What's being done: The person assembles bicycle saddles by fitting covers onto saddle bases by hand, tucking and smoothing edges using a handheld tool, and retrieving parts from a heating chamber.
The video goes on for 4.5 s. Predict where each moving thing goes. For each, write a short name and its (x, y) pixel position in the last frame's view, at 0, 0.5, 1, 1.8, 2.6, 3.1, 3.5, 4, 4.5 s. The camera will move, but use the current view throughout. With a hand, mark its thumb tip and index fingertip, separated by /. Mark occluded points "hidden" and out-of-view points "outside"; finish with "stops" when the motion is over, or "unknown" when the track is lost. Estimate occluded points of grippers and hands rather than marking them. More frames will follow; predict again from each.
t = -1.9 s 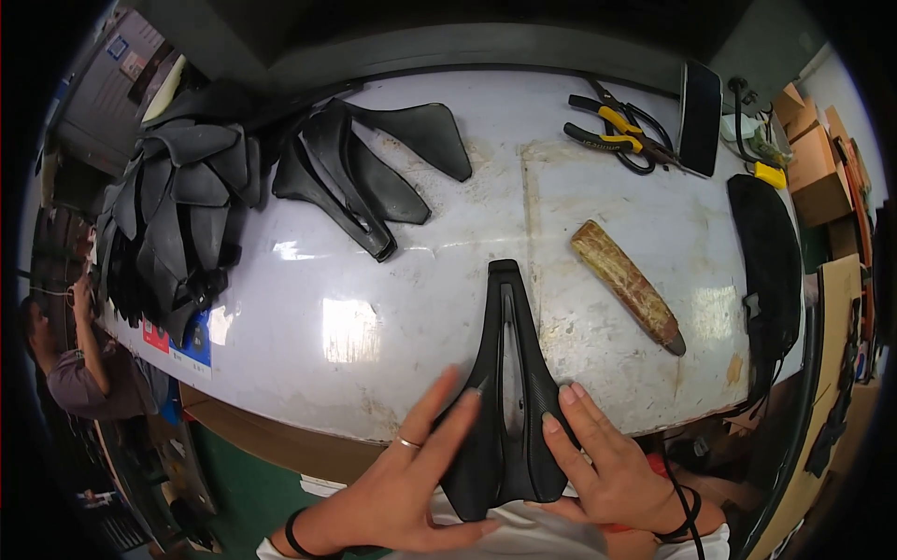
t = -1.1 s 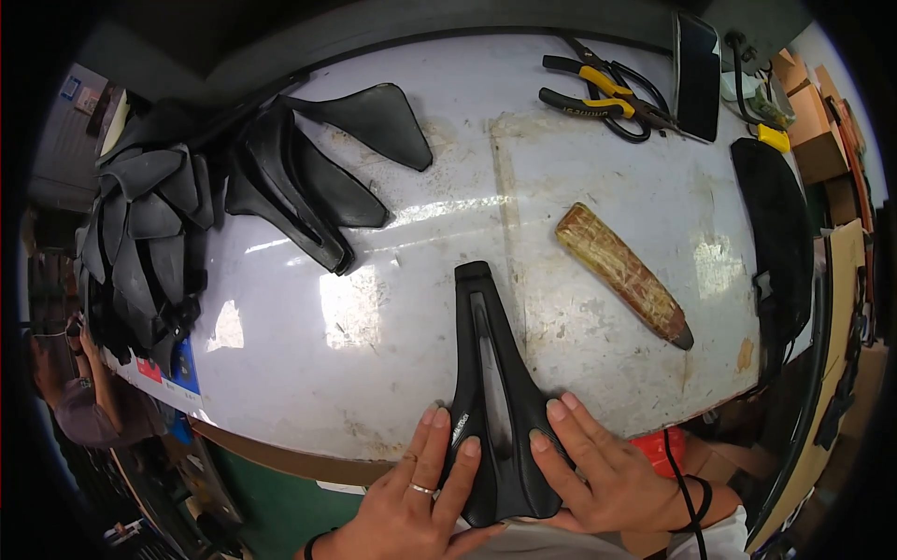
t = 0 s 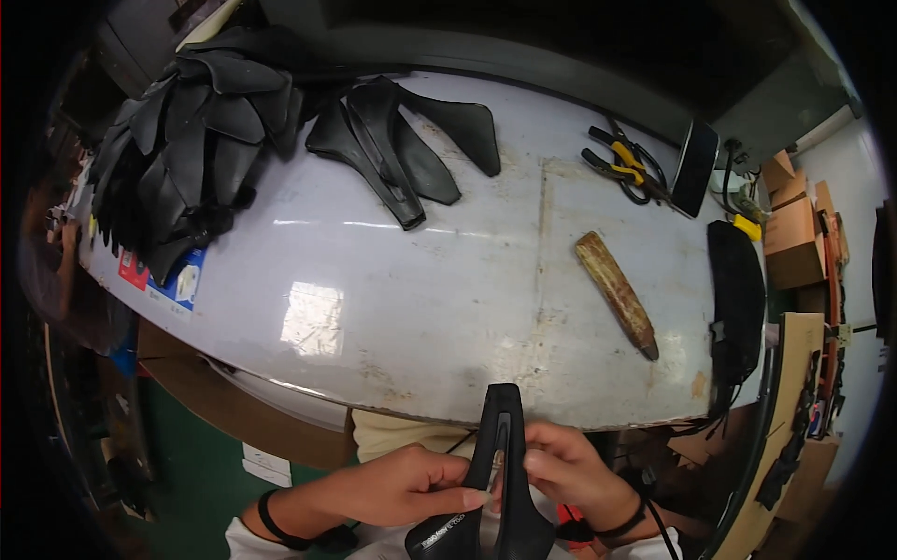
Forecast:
black bicycle saddle with center cutout: (496, 487) (500, 494) (541, 408) (497, 503) (499, 471) (531, 461) (519, 455) (503, 446) (514, 468)
tape-wrapped scraper tool: (617, 294) (617, 294) (617, 294) (617, 294) (698, 307) (699, 468) hidden hidden hidden
left hand: (484, 495)/(491, 500) (486, 507)/(482, 506) (453, 440)/(457, 381) (491, 472)/(488, 436) (523, 444)/(528, 419) (544, 438)/(549, 417) (519, 415)/(528, 391) (535, 432)/(531, 411) (534, 440)/(546, 419)
right hand: (530, 455)/(498, 446) (508, 503)/(496, 496) (556, 441)/(547, 401) (527, 452)/(520, 429) (657, 335)/(680, 299) (640, 448)/(656, 435) (549, 459)/(542, 448) (609, 508)/(599, 486) (560, 519)/(568, 495)

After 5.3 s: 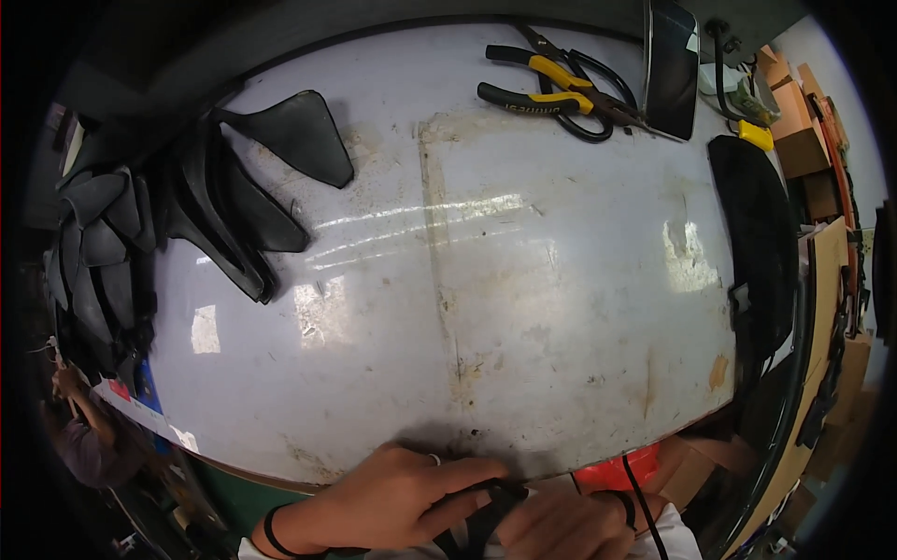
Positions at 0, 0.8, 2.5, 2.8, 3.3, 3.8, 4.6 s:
black bicycle saddle with center cutout: (474, 529) (473, 524) (481, 521) (510, 512) (495, 544) (507, 540) (429, 519)
left hand: (483, 500)/(500, 474) (471, 503)/(485, 479) (477, 533)/(496, 508) (486, 537)/(503, 506) outside/(498, 549) outside/(488, 550) outside/(394, 542)

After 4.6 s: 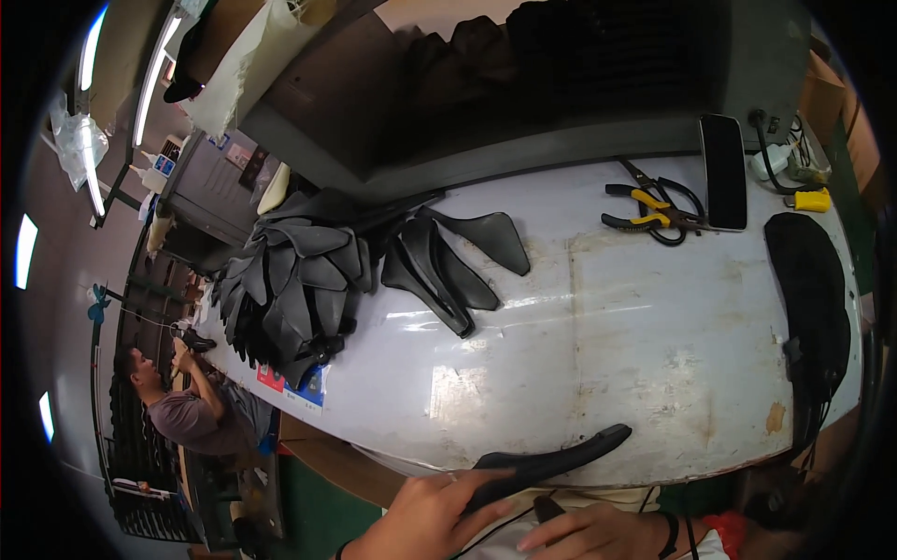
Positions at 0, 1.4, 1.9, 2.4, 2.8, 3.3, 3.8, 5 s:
black bicycle saddle with center cutout: (533, 468) (538, 465) (541, 468) (543, 455) (547, 460) (545, 465) (535, 468) (496, 489)
tape-wrapped scraper tool: (558, 524) (522, 525) (523, 516) (599, 499) (538, 510) (571, 521) (626, 537) (582, 549)
left hand: (515, 500)/(503, 483) (503, 512)/(527, 470) (499, 512)/(525, 474) (507, 482)/(507, 441) (520, 477)/(503, 468) (519, 491)/(503, 470) (597, 475)/(555, 467) (474, 517)/(439, 489)
right hand: outside outside outside (569, 537)/(573, 531) (495, 558)/(509, 550) (551, 554)/(562, 549) (588, 547)/(594, 542) (523, 517)/(574, 479)

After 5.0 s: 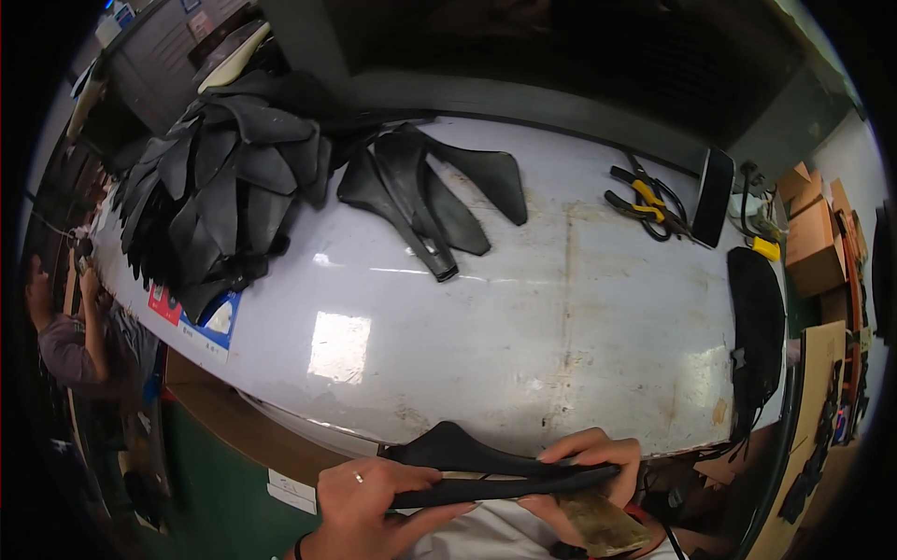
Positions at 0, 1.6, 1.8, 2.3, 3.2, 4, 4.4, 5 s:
black bicycle saddle with center cutout: (491, 469) (545, 485) (542, 487) (537, 482) (537, 485) (543, 499) (560, 495) (563, 494)
tape-wrapped scraper tool: (600, 521) (572, 485) (570, 483) (566, 478) (573, 482) (602, 490) (616, 493) (611, 501)
left hand: (465, 506)/(423, 476) (548, 469)/(554, 448) (545, 471)/(551, 449) (538, 469)/(545, 446) (533, 466)/(540, 447) (548, 466)/(541, 457) (564, 495)/(540, 481) (566, 500)/(552, 489)
right hand: (518, 498)/(578, 451) outside/(560, 546) (595, 526)/(595, 511) outside/(560, 536) outside/(578, 545) outside outside/(625, 540) outside/(632, 556)

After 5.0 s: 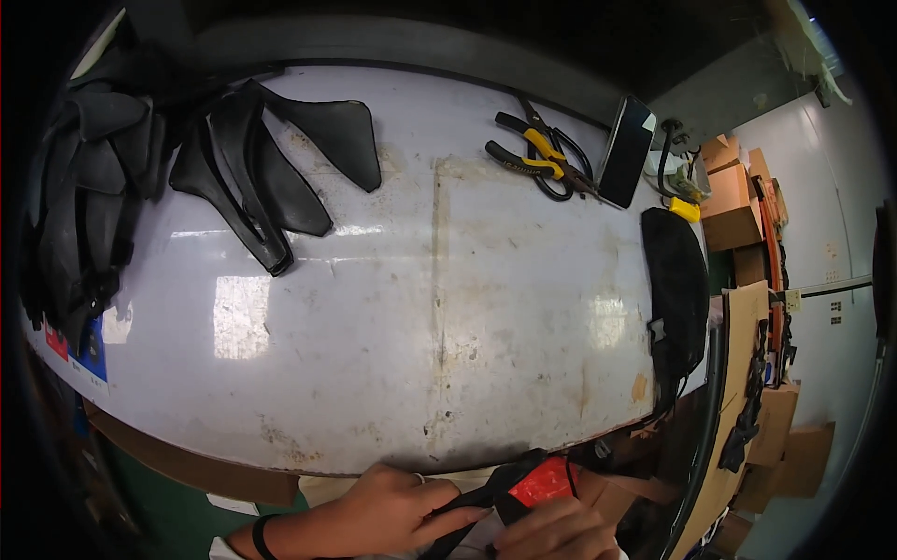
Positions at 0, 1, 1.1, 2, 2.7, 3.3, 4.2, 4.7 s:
black bicycle saddle with center cutout: (474, 507) (467, 518) (471, 514) (466, 518) (456, 503) (464, 497) (474, 492) (471, 492)
tape-wrapped scraper tool: (527, 528) (483, 545) (478, 546) outside (572, 464) outside outside outside
left hand: (478, 515)/(461, 501) (466, 527)/(435, 517) (467, 524)/(440, 513) (476, 524)/(455, 503) (465, 559)/(430, 544) (459, 530)/(478, 480) (480, 524)/(476, 489) (482, 526)/(480, 483)
right hand: outside outside outside outside/(584, 519) (517, 531)/(498, 495) outside outside outside

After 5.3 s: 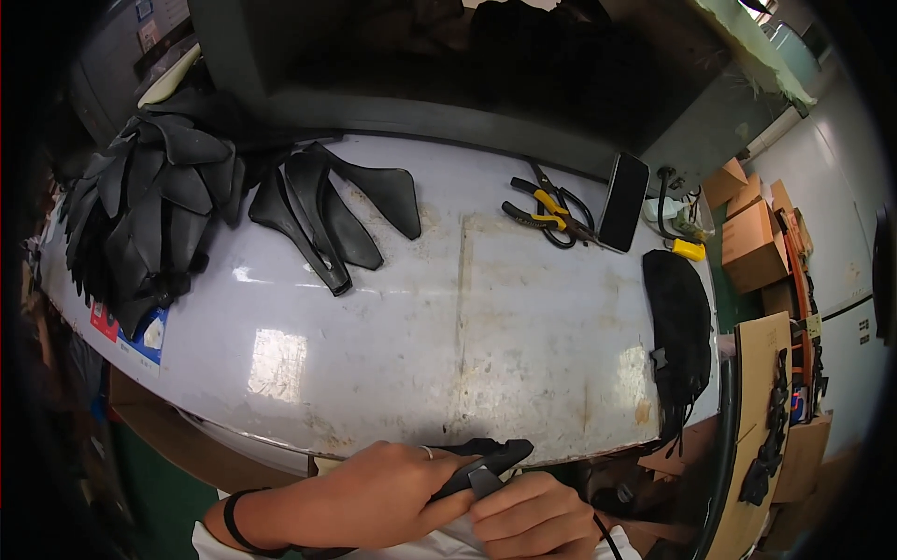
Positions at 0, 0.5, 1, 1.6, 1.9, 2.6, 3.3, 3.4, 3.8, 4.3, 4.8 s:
black bicycle saddle with center cutout: (462, 470) (439, 496) (478, 465) (504, 460) (520, 460) (527, 438) (424, 471) (427, 471) (441, 481) (437, 489) (432, 488)
tape-wrapped scraper tool: (507, 507) (520, 521) (456, 549) (595, 512) (555, 511) (481, 555) (504, 529) (497, 513) (451, 497) (448, 498) (459, 486)
left hand: (463, 500)/(467, 465) outside/(401, 523) (438, 542)/(444, 489) (453, 520)/(471, 474) (477, 541)/(498, 471) (483, 524)/(504, 449) (458, 475)/(468, 453) (459, 473)/(466, 457) (469, 481)/(465, 466) (458, 489)/(462, 477) (463, 486)/(465, 474)
right hand: outside outside outside (597, 555)/(592, 525) outside/(543, 555) outside outside/(556, 546) outside/(542, 552) outside/(479, 553) outside/(497, 544) (489, 548)/(492, 532)

